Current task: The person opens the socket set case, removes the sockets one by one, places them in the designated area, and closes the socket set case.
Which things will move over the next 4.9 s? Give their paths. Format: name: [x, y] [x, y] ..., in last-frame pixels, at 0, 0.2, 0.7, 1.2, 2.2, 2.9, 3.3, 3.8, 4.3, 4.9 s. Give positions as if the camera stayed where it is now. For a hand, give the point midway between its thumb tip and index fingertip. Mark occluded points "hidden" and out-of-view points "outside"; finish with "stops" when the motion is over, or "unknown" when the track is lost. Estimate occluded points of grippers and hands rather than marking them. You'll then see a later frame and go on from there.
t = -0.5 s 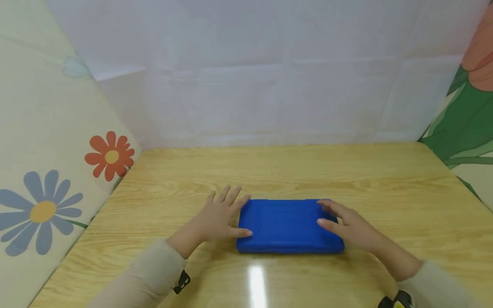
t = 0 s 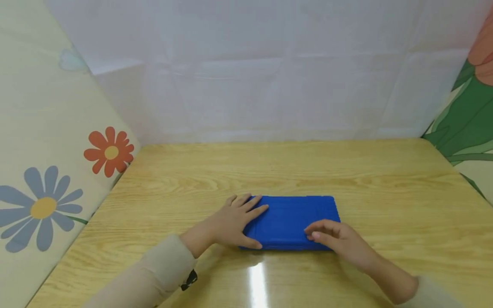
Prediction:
blue plastic socket set case: [291, 222] [292, 222] [294, 222] [292, 217] [293, 212] [291, 216] [291, 219] [289, 219] stops
left hand: [249, 223] [250, 225] [249, 226] [251, 220] [251, 213] [249, 218] [247, 220] [247, 216] [245, 213] [227, 209]
right hand: [292, 231] [288, 243] [284, 247] [284, 241] [280, 230] [281, 245] [281, 250] [306, 233] [310, 221] [307, 206]

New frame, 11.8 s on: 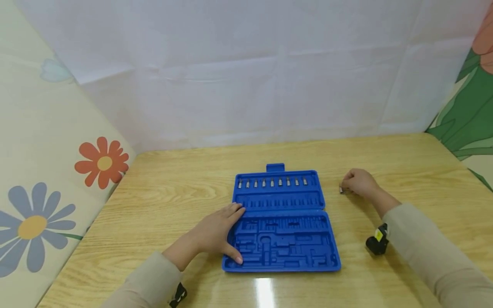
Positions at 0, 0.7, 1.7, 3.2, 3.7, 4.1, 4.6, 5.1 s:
small silver bit socket: [305, 181] [305, 181] hidden [341, 176] [349, 189] stops
right hand: [325, 183] [316, 178] [286, 179] [325, 170] [329, 182] stops

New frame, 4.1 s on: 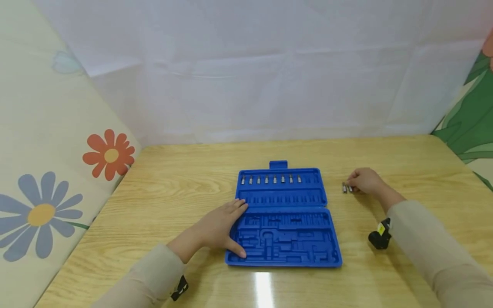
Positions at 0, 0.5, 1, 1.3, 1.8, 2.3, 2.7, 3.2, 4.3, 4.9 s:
right hand: [330, 182] [330, 182] [331, 182] [333, 180] [320, 176] [295, 172] [285, 169] [285, 177] [283, 174] [283, 172]

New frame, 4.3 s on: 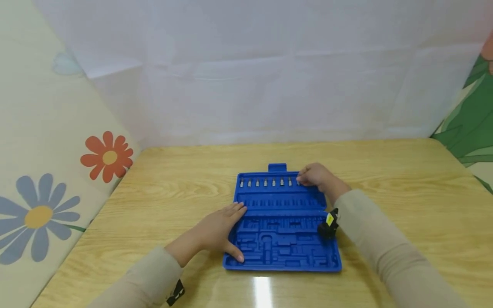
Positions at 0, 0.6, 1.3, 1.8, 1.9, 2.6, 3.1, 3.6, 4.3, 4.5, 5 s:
small silver bit socket: [299, 181] [299, 179] [315, 176] [342, 179] [344, 180] [357, 190] stops
right hand: [281, 177] [282, 174] [299, 171] [324, 172] [327, 173] [338, 183] [337, 184] [337, 186] [341, 183] [343, 180] [314, 175]

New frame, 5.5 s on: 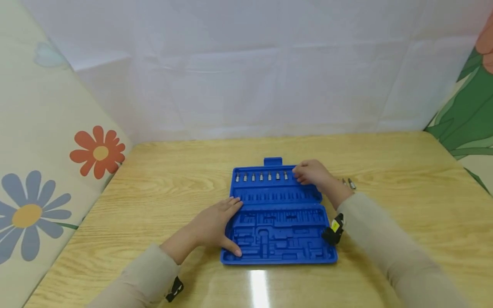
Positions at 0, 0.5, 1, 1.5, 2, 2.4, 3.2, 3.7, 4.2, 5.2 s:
small silver bit socket: [286, 175] [286, 176] [285, 176] [285, 176] [285, 175] [285, 175] [313, 172] [350, 173] [362, 182] [359, 185]
right hand: [277, 171] [270, 172] [270, 169] [271, 170] [267, 172] [267, 170] [296, 165] [333, 164] [343, 173] [338, 180]

